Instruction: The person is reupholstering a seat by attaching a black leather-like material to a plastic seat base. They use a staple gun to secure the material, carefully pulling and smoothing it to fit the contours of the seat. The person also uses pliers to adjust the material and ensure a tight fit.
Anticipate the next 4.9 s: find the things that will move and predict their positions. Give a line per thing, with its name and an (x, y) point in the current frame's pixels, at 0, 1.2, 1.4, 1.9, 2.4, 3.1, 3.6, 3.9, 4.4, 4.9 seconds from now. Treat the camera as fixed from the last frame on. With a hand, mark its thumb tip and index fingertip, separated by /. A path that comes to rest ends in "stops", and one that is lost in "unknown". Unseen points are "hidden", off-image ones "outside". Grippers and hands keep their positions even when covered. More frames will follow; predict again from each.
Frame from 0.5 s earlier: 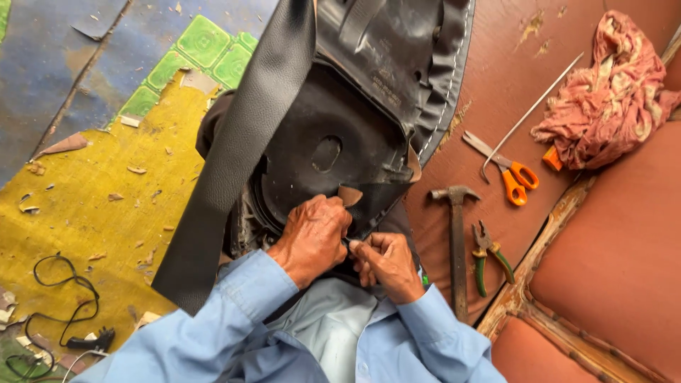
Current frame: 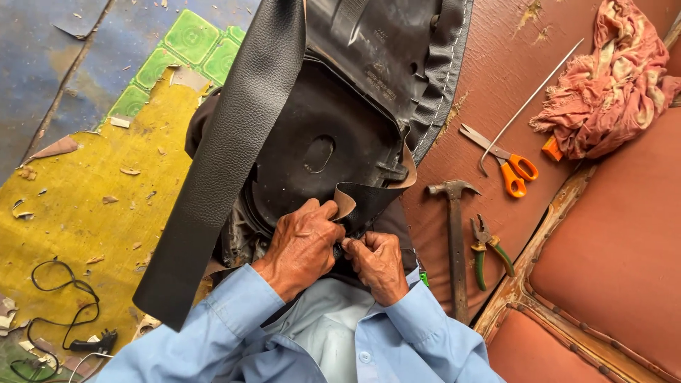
black leather seat cover: (368, 202) (350, 207) (338, 210) stops
left hand: (327, 241)/(334, 240) (324, 242)/(321, 211) (317, 284)/(295, 252) (311, 257)/(309, 253) (310, 259)/(306, 255) (311, 266)/(327, 255) (314, 264)/(315, 256) (316, 261)/(312, 253) (319, 256)/(329, 241) (320, 263)/(324, 242)
right hand: (348, 240)/(353, 258) (350, 243)/(351, 236) (349, 242)/(350, 236) (342, 257)/(348, 242) (330, 261)/(349, 247) (334, 258)/(348, 247) (333, 255)/(345, 246) (342, 255)/(342, 242) (342, 247)/(344, 242) (353, 256)/(353, 249)

